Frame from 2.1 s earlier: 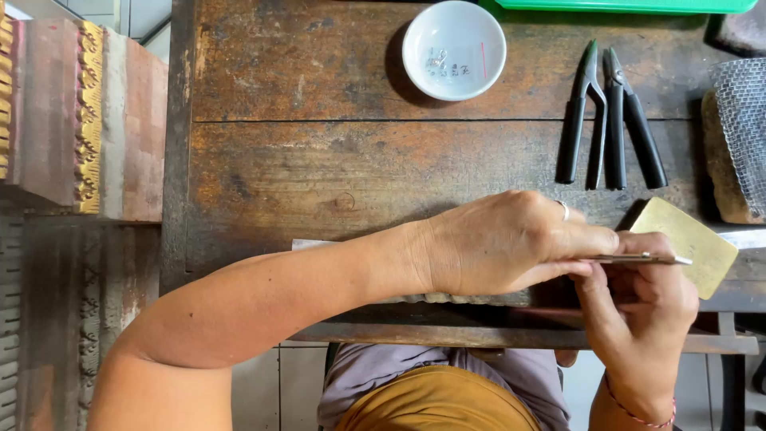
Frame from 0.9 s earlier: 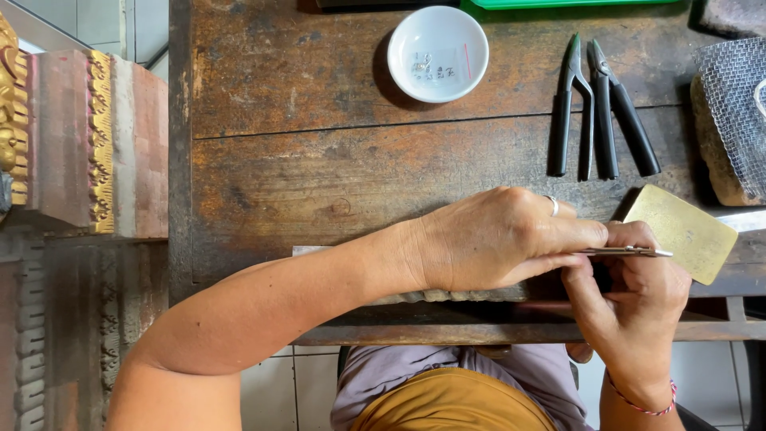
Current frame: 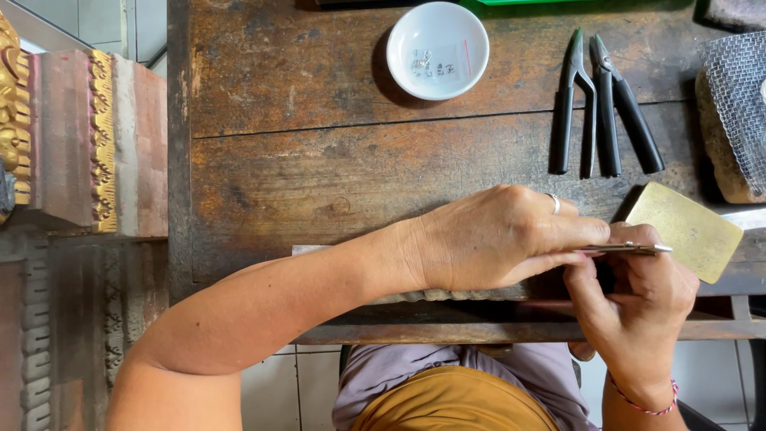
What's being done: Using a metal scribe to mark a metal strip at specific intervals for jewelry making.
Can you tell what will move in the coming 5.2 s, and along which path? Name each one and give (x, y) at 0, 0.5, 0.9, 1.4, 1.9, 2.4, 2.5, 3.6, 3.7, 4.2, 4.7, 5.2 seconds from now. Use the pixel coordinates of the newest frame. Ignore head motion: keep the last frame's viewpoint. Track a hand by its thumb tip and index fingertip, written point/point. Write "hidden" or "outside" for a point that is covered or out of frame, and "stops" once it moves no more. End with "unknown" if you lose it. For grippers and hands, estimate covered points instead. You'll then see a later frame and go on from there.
steel tweezers: (608, 249) (605, 242) (605, 240) (597, 202) (589, 185) (594, 185) (595, 186) (588, 184) (568, 170) (558, 162) (572, 180) (572, 180)
thin metal scribe: hidden hidden hidden (562, 263) (557, 260) (554, 261) (554, 260) (578, 262) (592, 261) (583, 281) (600, 265) (579, 260)
left hand: (582, 265)/(611, 240) (585, 262)/(582, 250) (587, 260)/(583, 248) (583, 234)/(581, 227) (583, 228)/(557, 222) (583, 229)/(555, 223) (584, 229)/(551, 224) (584, 227)/(552, 222) (578, 213)/(559, 211) (576, 201)/(560, 200) (584, 221)/(568, 216) (584, 221)/(568, 216)
right hand: (589, 254)/(598, 254) (586, 257)/(592, 262) (588, 264)/(593, 271) (572, 265)/(582, 279) (563, 266)/(574, 275) (562, 267)/(574, 279) (562, 268)/(575, 279) (588, 265)/(604, 275) (605, 271)/(623, 292) (591, 286)/(596, 301) (603, 268)/(622, 282) (585, 264)/(598, 278)

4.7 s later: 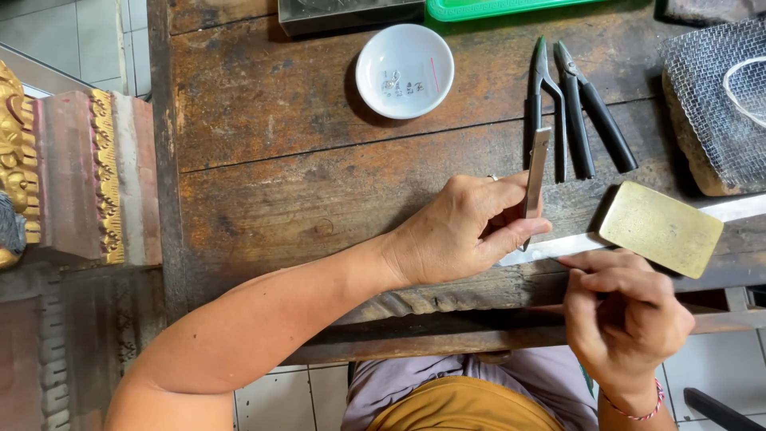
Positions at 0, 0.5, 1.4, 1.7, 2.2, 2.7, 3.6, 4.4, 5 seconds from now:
steel tweezers: (534, 188) (533, 188) (531, 196) (532, 198) (554, 211) (559, 184) (565, 186) (566, 200) (565, 226)
thin metal scribe: (574, 268) (554, 264) (550, 265) (551, 265) (549, 267) (539, 270) (538, 271) (544, 270) (552, 268)
left hand: (547, 227)/(533, 223) (547, 227)/(532, 223) (549, 233)/(534, 232) (550, 238)/(533, 236) (556, 249)/(543, 242) (558, 230)/(539, 221) (555, 233)/(534, 226) (557, 241)/(554, 225) (559, 252)/(562, 243)
right hand: (579, 271)/(596, 284) (560, 267)/(572, 282) (560, 273)/(570, 285) (559, 274)/(569, 283) (560, 273)/(568, 284) (548, 269)/(555, 282) (545, 271)/(551, 284) (549, 274)/(560, 288) (559, 271)/(566, 281)

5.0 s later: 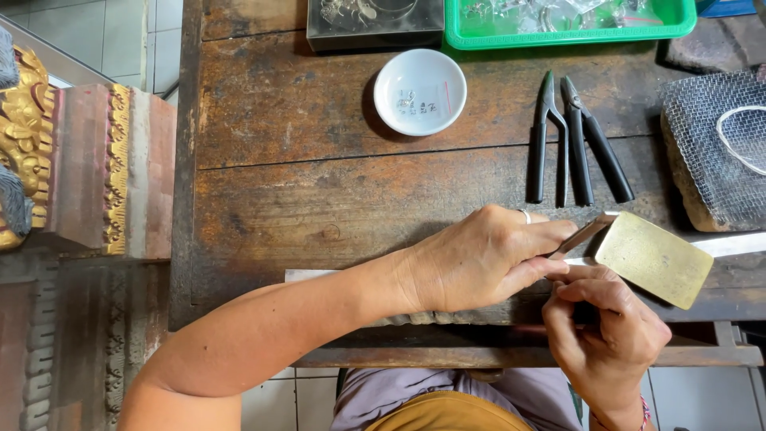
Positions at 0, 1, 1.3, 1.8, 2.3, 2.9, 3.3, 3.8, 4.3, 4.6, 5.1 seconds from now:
steel tweezers: (572, 242) (579, 278) (576, 274) (572, 269) (560, 227) (510, 188) (550, 202) (489, 268) (501, 322) (472, 314) (514, 277)
thin metal scribe: (555, 283) hidden hidden hidden hidden (563, 287) (563, 293) (591, 279) (622, 264) (627, 260) (635, 261)
rectangular brass block: (655, 260) (655, 260) (655, 260) (655, 260) (655, 260) (655, 260) (655, 260) (655, 260) (631, 245) (636, 249) (650, 258)
long silver metal strip: (577, 261) (577, 261) (577, 261) (577, 261) (577, 261) (577, 261) (577, 261) (577, 261) (555, 274) (548, 267) (561, 276)
left hand: (566, 266)/(568, 257) (565, 288)/(583, 273) (565, 287)/(574, 274) (567, 283)/(565, 275) (564, 263)/(540, 261) (534, 211)/(537, 206) (528, 216)/(541, 211) (487, 257)/(485, 249) (496, 292)/(477, 289) (466, 287)/(452, 283) (477, 260)/(495, 262)
right hand: (562, 286)/(569, 296) (566, 276)/(576, 272) (570, 277)/(576, 268) (573, 282)/(578, 286) (594, 296)/(616, 320) (573, 295)/(589, 315) (570, 307)/(581, 320) (668, 336)/(637, 325) (637, 288)/(602, 278) (640, 281)/(612, 273) (648, 283)/(622, 275)

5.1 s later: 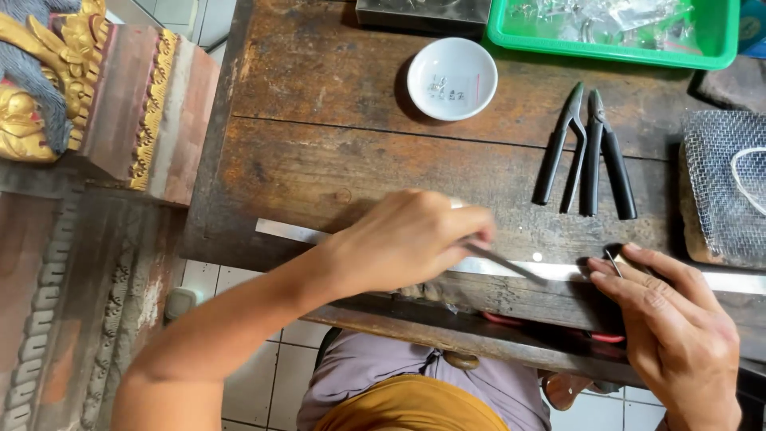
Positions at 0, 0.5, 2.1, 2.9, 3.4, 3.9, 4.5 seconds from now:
steel tweezers: (497, 260) (576, 260) (521, 302) (543, 210) (516, 243) (538, 256) (542, 253)
thin metal scribe: (614, 265) (614, 263) hidden (527, 287) (511, 278) (514, 280) (530, 288)
rectangular brass block: (631, 266) (631, 266) (648, 297) stops
long silver metal strip: (545, 272) (546, 271) (537, 279) (505, 271) stops
left hand: (466, 239)/(481, 243) (545, 259)/(542, 237) (498, 279)/(504, 262) (506, 247)/(498, 227) (483, 270)/(475, 250) (500, 259)/(510, 253) (514, 256)/(504, 238)

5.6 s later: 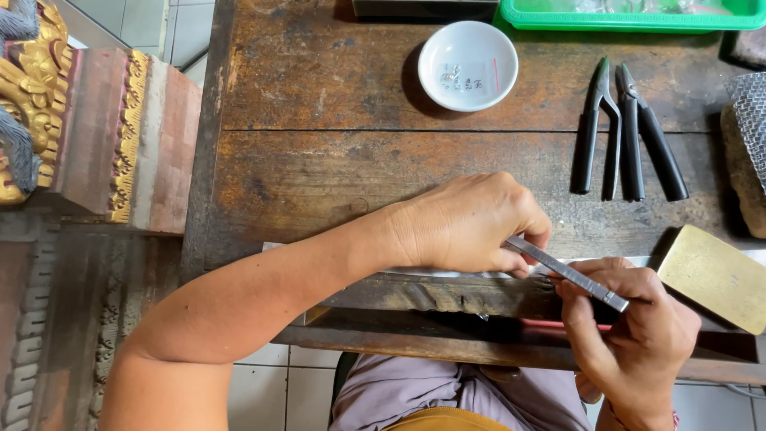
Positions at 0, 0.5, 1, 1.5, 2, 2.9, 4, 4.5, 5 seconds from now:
steel tweezers: (559, 269) (643, 151) (583, 168) (574, 202) (577, 208) (580, 212) stops
left hand: (522, 275)/(525, 258) (582, 190)/(617, 180) (581, 229)/(565, 210) (570, 246)/(545, 232) (572, 251)/(544, 235) (573, 251)/(553, 235) (574, 253)/(569, 237) (577, 245)/(555, 238) (577, 247)/(563, 236)
right hand: (575, 283)/(586, 289) (561, 280)/(572, 296) (560, 282)/(572, 293) (564, 286)/(573, 299) stops

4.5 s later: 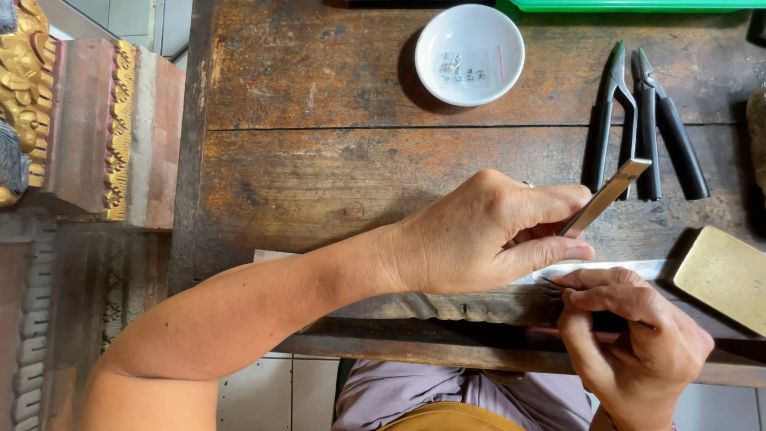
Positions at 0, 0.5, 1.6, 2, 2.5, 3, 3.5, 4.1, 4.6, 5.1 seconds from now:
steel tweezers: (592, 212) (593, 216) (581, 207) (576, 206) (588, 216) (599, 224) (584, 205) (592, 208) (600, 213) (602, 219)
left hand: (586, 255)/(561, 245) (585, 255)/(570, 242) (583, 253)/(557, 248) (586, 253)/(569, 226) (586, 261)/(549, 248) (585, 267)/(561, 256) (581, 253)/(547, 240) (581, 254)/(573, 224) (584, 257)/(573, 233) (583, 259)/(581, 235)
right hand: (574, 288)/(582, 305) (572, 288)/(581, 307) (563, 293)/(573, 304) (561, 291)/(571, 305) (568, 288)/(575, 303) (569, 292)/(578, 306) (557, 289)/(566, 303) (556, 285)/(560, 299) (550, 289)/(564, 304) (553, 294)/(570, 308)

